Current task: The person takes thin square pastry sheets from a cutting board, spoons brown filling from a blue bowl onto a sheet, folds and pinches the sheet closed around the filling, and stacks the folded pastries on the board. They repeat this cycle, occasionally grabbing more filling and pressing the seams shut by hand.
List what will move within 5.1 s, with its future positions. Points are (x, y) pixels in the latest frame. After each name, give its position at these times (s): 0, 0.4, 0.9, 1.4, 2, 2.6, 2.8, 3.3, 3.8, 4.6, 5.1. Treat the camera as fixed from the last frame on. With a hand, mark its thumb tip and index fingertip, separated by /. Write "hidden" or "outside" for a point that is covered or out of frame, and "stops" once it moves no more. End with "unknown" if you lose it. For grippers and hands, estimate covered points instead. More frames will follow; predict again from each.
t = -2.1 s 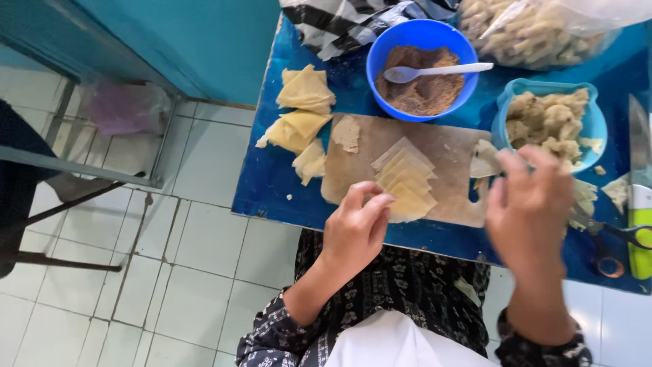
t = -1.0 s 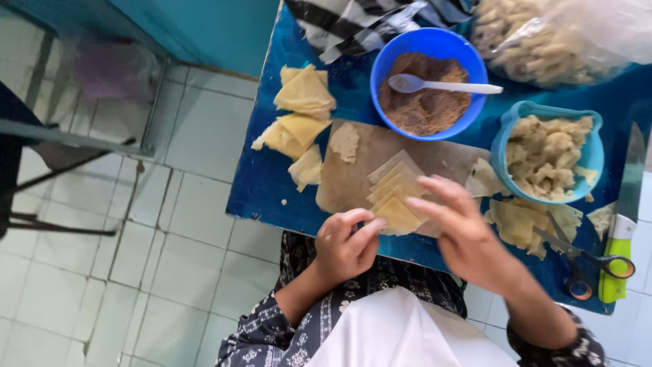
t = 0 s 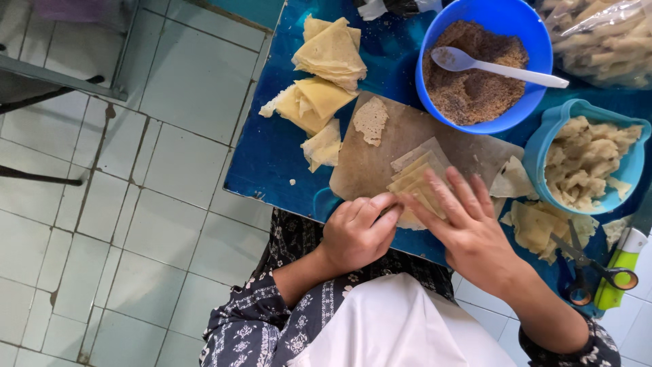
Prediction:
right hand: (455, 229)/(411, 195) (450, 223)/(416, 192) (459, 221)/(420, 180) (453, 200)/(421, 169) (466, 203)/(440, 161) (465, 195)/(442, 158) (458, 190)/(438, 151) (462, 187)/(443, 149) (465, 182)/(440, 140) (449, 231)/(431, 198) (435, 222)/(442, 211)

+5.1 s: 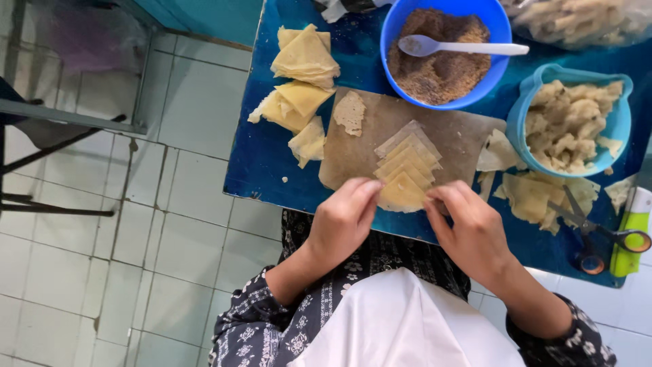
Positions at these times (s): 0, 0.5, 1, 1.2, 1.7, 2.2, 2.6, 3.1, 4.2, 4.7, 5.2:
white plastic spoon: (461, 47) (461, 47) (461, 47) (461, 47) (436, 40) (464, 54) (446, 59) (503, 120) (499, 87) (456, 50) (456, 50)
thin yellow pastry sheet: (402, 195) (416, 194) (452, 196) (452, 196) (457, 196) (459, 195) (463, 195) (460, 195) (466, 197) (468, 200) (463, 197)
left hand: (377, 195)/(380, 183) (378, 181)/(368, 178) (393, 191)/(387, 187) (425, 203)/(409, 201) (427, 196)/(424, 191) (429, 197)/(427, 197) (440, 199)/(439, 193) (428, 208)/(426, 199) (443, 204)/(452, 195) (450, 211)/(456, 200) (449, 210)/(449, 203)
right hand: (426, 206)/(431, 194) (439, 200)/(445, 197) (531, 141)/(548, 117) (504, 42)/(532, 16) (433, 22)/(434, 19) (521, 32)/(495, 35) (493, 29)/(470, 38) (590, 124)/(564, 130) (548, 111)/(556, 106) (490, 174)/(498, 170) (471, 207)/(478, 195)

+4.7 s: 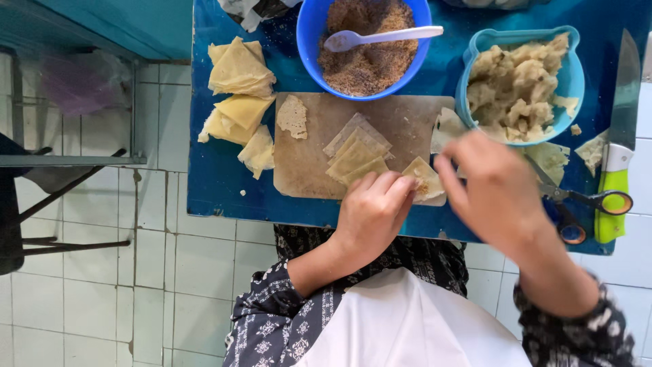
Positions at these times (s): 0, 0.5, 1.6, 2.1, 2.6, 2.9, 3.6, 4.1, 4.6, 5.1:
thin yellow pastry sheet: (424, 180) (422, 179) (418, 173) (418, 174) (418, 174) (423, 169) (431, 169) (423, 165) (423, 152) (421, 140)
left hand: (412, 194)/(414, 182) (410, 194)/(408, 187) (412, 195)/(410, 186) (413, 192)/(408, 188) (406, 186)/(408, 177) (413, 188)/(421, 173) (415, 188)/(430, 164) (408, 183)/(417, 161) (394, 171)/(416, 136) (348, 162)/(347, 125)
right hand: (439, 152)/(446, 147) (437, 187)/(442, 173) (445, 203)/(426, 183) (428, 190)/(431, 181) (426, 194)/(426, 180) (427, 187)/(431, 175) (426, 185)/(431, 170) (431, 179)/(431, 164) (429, 167)/(428, 153) (437, 139)/(438, 134)

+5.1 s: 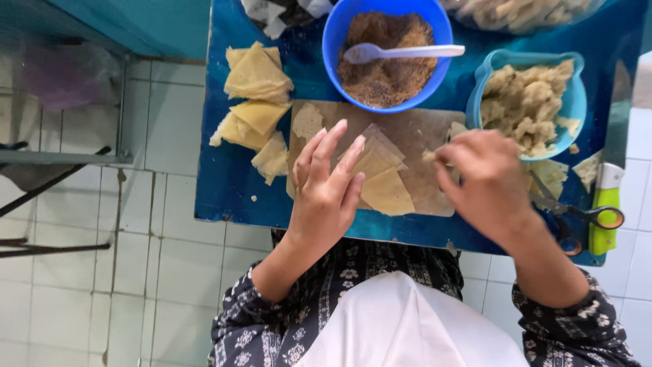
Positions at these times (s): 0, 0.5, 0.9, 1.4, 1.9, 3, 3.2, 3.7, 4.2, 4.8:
white plastic spoon: (402, 53) (402, 53) (402, 53) (402, 53) (384, 48) (469, 159) (460, 213) (444, 215) (392, 51) (397, 68)
thin yellow pastry sheet: (387, 193) (387, 193) (388, 194) (422, 194) (428, 195) (413, 196) (411, 196) (417, 198) (417, 196) (413, 193)
left hand: (358, 175)/(361, 140) (349, 169)/(345, 159) (359, 174)/(355, 167) (397, 196)/(391, 193) (406, 199)/(410, 185) (389, 193)/(391, 175) (390, 194)/(389, 172) (396, 199)/(397, 176) (401, 201)/(401, 187) (402, 206)/(399, 195)

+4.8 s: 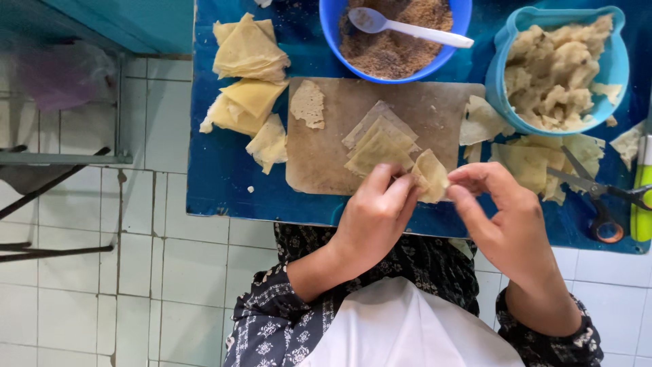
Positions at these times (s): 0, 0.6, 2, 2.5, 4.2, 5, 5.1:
left hand: (417, 192)/(413, 179) (412, 197)/(423, 182) (417, 182)/(407, 175) (419, 186)/(435, 156) (356, 141)/(353, 130) (361, 145)/(352, 138) (360, 143)/(352, 138)
right hand: (452, 190)/(454, 179) (442, 203)/(441, 190) (433, 190)/(434, 180) (435, 184)/(437, 169) unknown

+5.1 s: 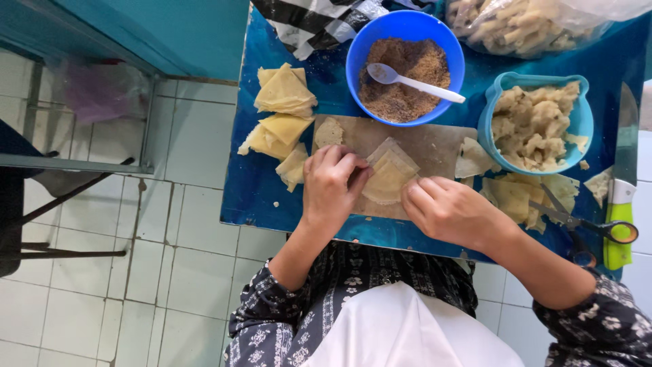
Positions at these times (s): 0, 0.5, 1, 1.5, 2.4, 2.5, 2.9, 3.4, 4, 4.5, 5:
white plastic spoon: (416, 85) (416, 85) (415, 74) (403, 68) (487, 191) (480, 211) (467, 222) (479, 100) (413, 90) stops
thin yellow pastry sheet: (386, 180) (425, 196) (435, 195) (435, 195) (425, 201) stops
left hand: (370, 172)/(364, 167) (396, 197)/(388, 191) (411, 200)/(408, 196) (414, 199)/(414, 185) (401, 199)/(400, 181) (401, 200)/(401, 181) (403, 202)/(403, 175) (412, 200)/(412, 176) (417, 201)/(413, 193) (416, 205)/(411, 192) (417, 207)/(412, 196)
right hand: (427, 209)/(413, 193) (455, 219)/(450, 202) (444, 77)/(453, 67) (406, 54)/(401, 56) (534, 189)/(516, 192) (516, 215)/(499, 212) (496, 239)/(488, 232) (523, 97)/(519, 97) (448, 176)/(460, 176) (447, 201)/(455, 199) (447, 203)/(455, 200)

